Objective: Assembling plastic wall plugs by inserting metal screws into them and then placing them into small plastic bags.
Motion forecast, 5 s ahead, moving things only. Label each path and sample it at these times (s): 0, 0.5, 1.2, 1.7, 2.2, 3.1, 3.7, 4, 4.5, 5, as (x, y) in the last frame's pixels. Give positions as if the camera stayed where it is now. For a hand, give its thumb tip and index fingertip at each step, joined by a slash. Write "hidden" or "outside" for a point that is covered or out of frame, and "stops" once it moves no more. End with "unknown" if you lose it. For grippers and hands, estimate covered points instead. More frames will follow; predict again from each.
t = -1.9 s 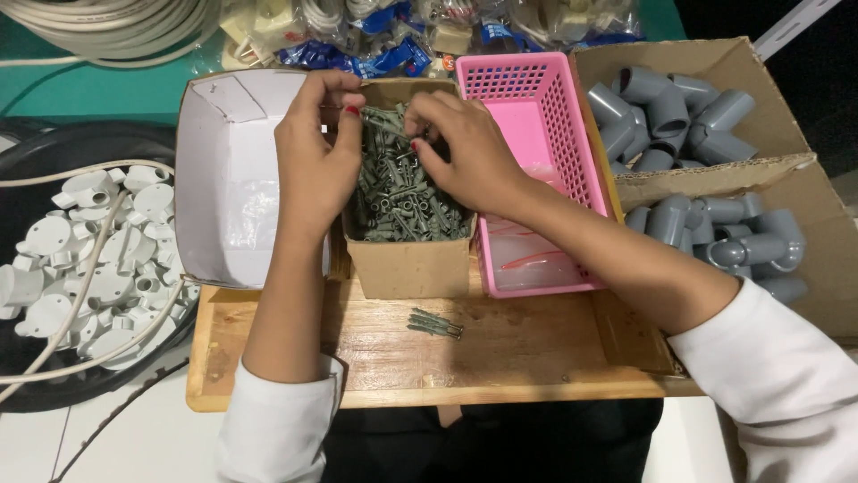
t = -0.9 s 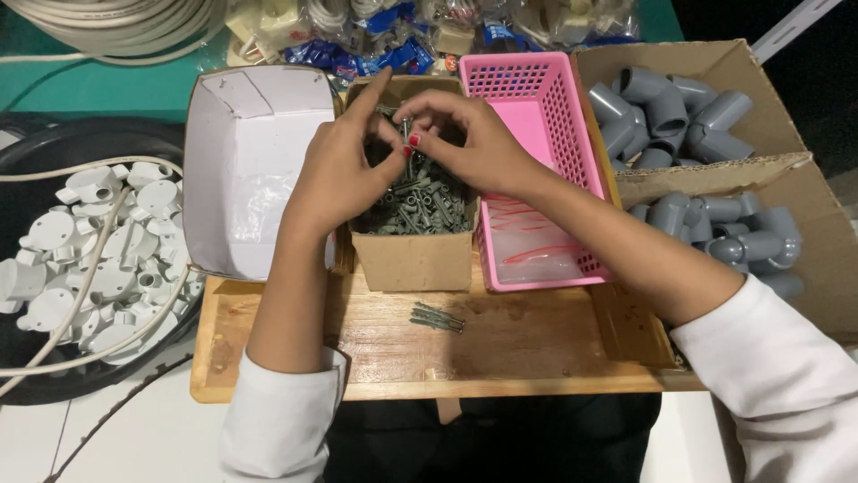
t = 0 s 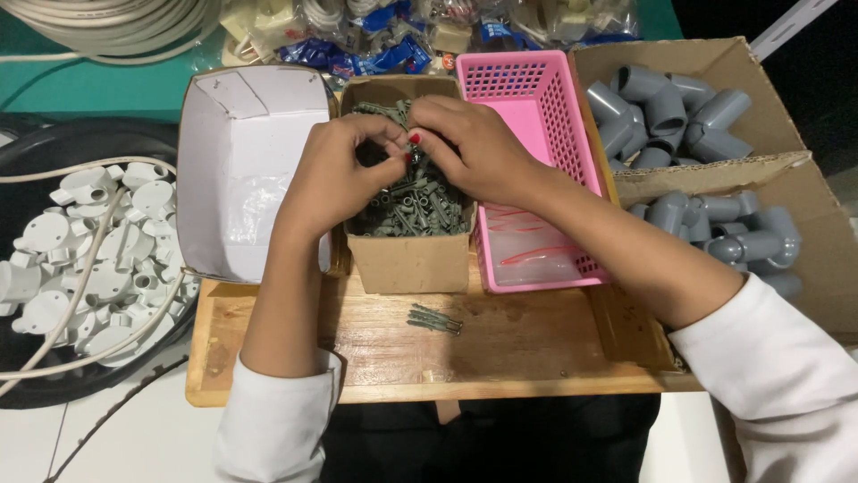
grey-green plastic wall plug: (413, 156) (410, 155) (407, 146) (418, 146) (498, 373) (426, 325) (422, 332) stops
metal screw: hidden hidden hidden (445, 136) (524, 386) (452, 338) stops
left hand: (404, 164)/(409, 152) (399, 160)/(409, 146) (407, 156)/(409, 144) (444, 152)/(437, 140) (499, 380)/(484, 340) (417, 337)/(406, 310) (411, 348)/(406, 316) (377, 361)/(389, 341) (372, 99)/(404, 89) (366, 93)/(395, 88)
right hand: (421, 133)/(401, 125) (410, 131)/(411, 143) (406, 126)/(447, 156) (452, 128)/(474, 134) (519, 392)/(517, 376) (446, 341)/(449, 325) (451, 349)/(455, 331) (492, 391)/(478, 381) (424, 181)/(399, 170) (404, 180)/(387, 162)

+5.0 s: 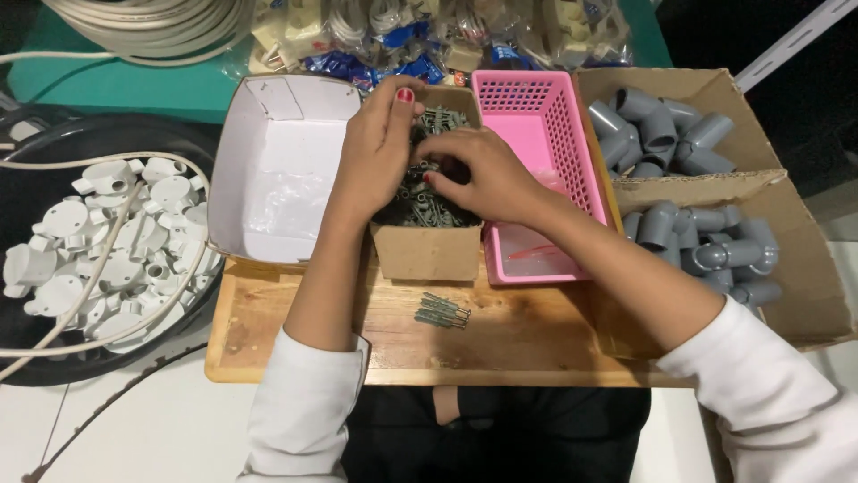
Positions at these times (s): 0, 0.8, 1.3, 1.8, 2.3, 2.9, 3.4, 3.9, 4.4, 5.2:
grey-green plastic wall plug: hidden (436, 130) (413, 105) (413, 104) (415, 101) (420, 112) (435, 125) (438, 130) (442, 132) (451, 152)
metal screw: hidden hidden hidden hidden hidden (434, 118) (461, 116) (464, 120) (462, 111) (462, 138)
left hand: (404, 93)/(427, 91) (421, 133)/(437, 114) (404, 120)/(416, 109) (406, 118)/(418, 104) (408, 117)/(417, 101) (410, 120)/(426, 104) (421, 133)/(439, 117) (425, 138)/(443, 126) (424, 147)/(446, 123) (433, 165)/(453, 152)
right hand: (427, 176)/(412, 159) (455, 124)/(442, 112) (436, 174)/(419, 156) (443, 179)/(416, 158) (441, 167)/(428, 164) (436, 118)/(436, 124) (478, 116)/(454, 101) (465, 122)/(450, 111) (465, 109)/(465, 97) (459, 127)/(480, 136)

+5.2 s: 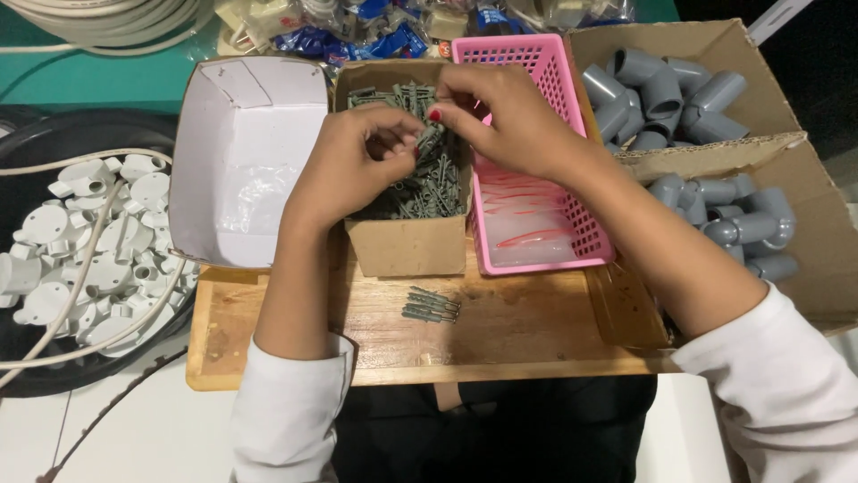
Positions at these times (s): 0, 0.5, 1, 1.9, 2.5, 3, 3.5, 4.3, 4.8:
grey-green plastic wall plug: (426, 137) (428, 133) (429, 140) (429, 135) (426, 137) (428, 139) (429, 140) (415, 317) (415, 317)
left hand: (408, 153)/(429, 136) (409, 147)/(426, 135) (408, 154)/(426, 144) (413, 147)/(426, 137) (415, 146)/(431, 138) (413, 151)/(427, 142) (410, 154)/(428, 140) (424, 315)/(415, 276) (388, 340)/(400, 297)
right hand: (433, 108)/(458, 117) (444, 122)/(439, 123) (444, 128)/(460, 153) (446, 114)/(440, 116) (441, 123)/(437, 118) (442, 118)/(463, 143) (440, 115)/(476, 150) (449, 322)/(438, 307) (444, 336)/(452, 346)

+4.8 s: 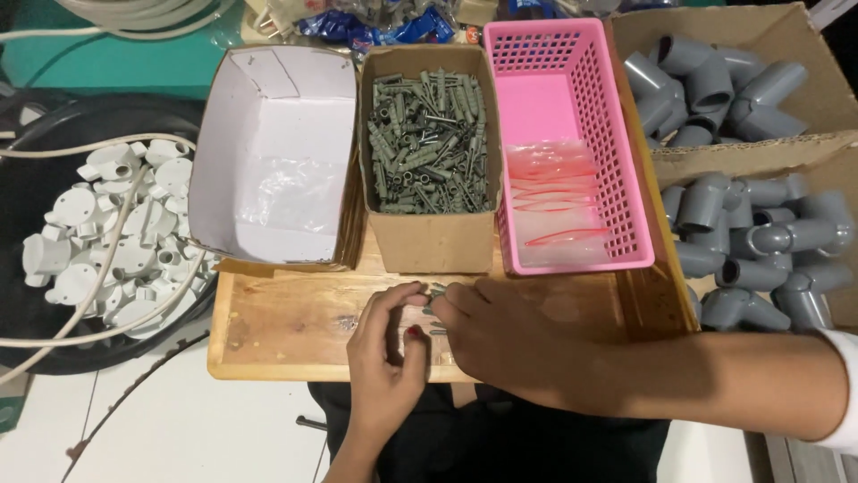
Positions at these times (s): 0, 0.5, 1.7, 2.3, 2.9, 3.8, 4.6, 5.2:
left hand: (407, 331)/(420, 288) (438, 329)/(438, 281) (407, 137)/(451, 130) (393, 135)/(440, 98) (437, 95)/(437, 69) (436, 89)/(444, 73) (421, 83)/(412, 47) (423, 84)/(414, 50)
right hand: (464, 330)/(472, 340) (483, 323)/(476, 327) (466, 181)/(455, 136) (444, 176)/(450, 172) (467, 100)/(457, 100) (437, 114)/(432, 58) (465, 127)/(435, 104) (464, 139)/(451, 114)

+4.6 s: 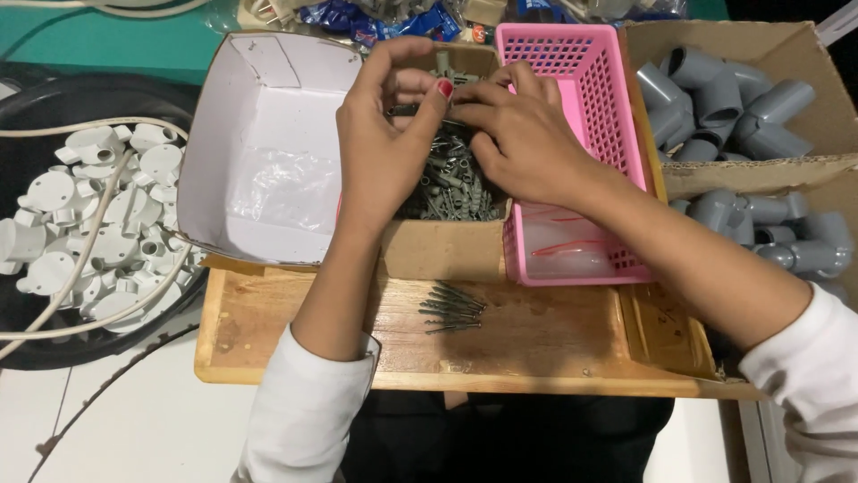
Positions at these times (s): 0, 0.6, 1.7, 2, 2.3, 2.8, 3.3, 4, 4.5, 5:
grey-green plastic wall plug: (442, 70) (445, 70) (477, 102) (479, 103) (490, 110) (504, 118) (505, 127) (498, 114) (507, 129) (496, 125)
metal screw: hidden hidden (502, 79) (499, 88) (516, 94) (527, 113) (526, 123) (525, 107) (525, 125) (529, 122)
left hand: (440, 89)/(432, 51) (442, 91)/(435, 55) (457, 129)/(464, 113) (459, 125)/(470, 109) (467, 125)/(483, 113) (488, 125)/(501, 115) (499, 130)/(511, 122) (492, 118)/(500, 109) (498, 134)/(507, 130) (501, 128)/(512, 119)
right hand: (478, 135)/(447, 109) (473, 146)/(461, 119) (522, 63)/(505, 70) (504, 82)/(489, 67) (517, 90)/(523, 87) (533, 99)/(561, 130) (552, 91)/(551, 112) (527, 130)/(531, 90) (549, 127)/(538, 123) (560, 104)/(552, 119)

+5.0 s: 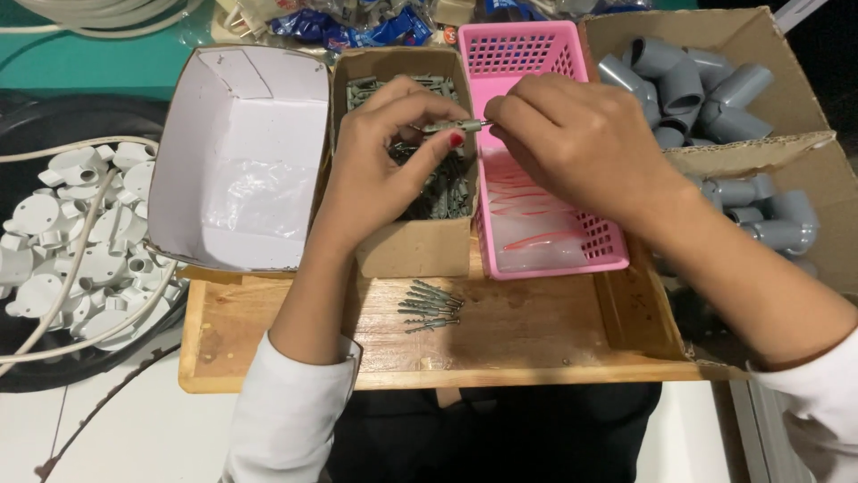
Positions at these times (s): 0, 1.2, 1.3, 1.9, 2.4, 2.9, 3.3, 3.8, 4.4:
grey-green plastic wall plug: (453, 126) (437, 377) (441, 375) (432, 346) hidden hidden hidden hidden hidden
metal screw: (487, 122) (466, 376) (468, 371) (457, 335) hidden hidden hidden hidden hidden
clear plastic zip bag: (259, 197) (259, 197) (259, 197) (259, 197) (259, 197) (259, 197) (259, 197) (260, 203) (205, 193)
clear plastic zip bag: (540, 252) (540, 252) (540, 252) (540, 252) (546, 252) (534, 243) (521, 238) (543, 261) (543, 261)
left hand: (457, 130)/(468, 120) (420, 377)/(403, 333) (422, 381)/(402, 325) (389, 358)/(380, 344) (527, 249)/(547, 180) (541, 269)/(559, 175) (522, 279)/(537, 194) (188, 282)/(165, 208) (157, 331)/(81, 304)
right hand: (515, 102)/(509, 118) (477, 377)/(467, 367) (469, 375)/(459, 367) (469, 366)/(466, 360) (562, 244)/(557, 233) (547, 227)/(538, 219) (524, 225)/(516, 199) (256, 207)/(260, 172) (243, 217)/(179, 143)

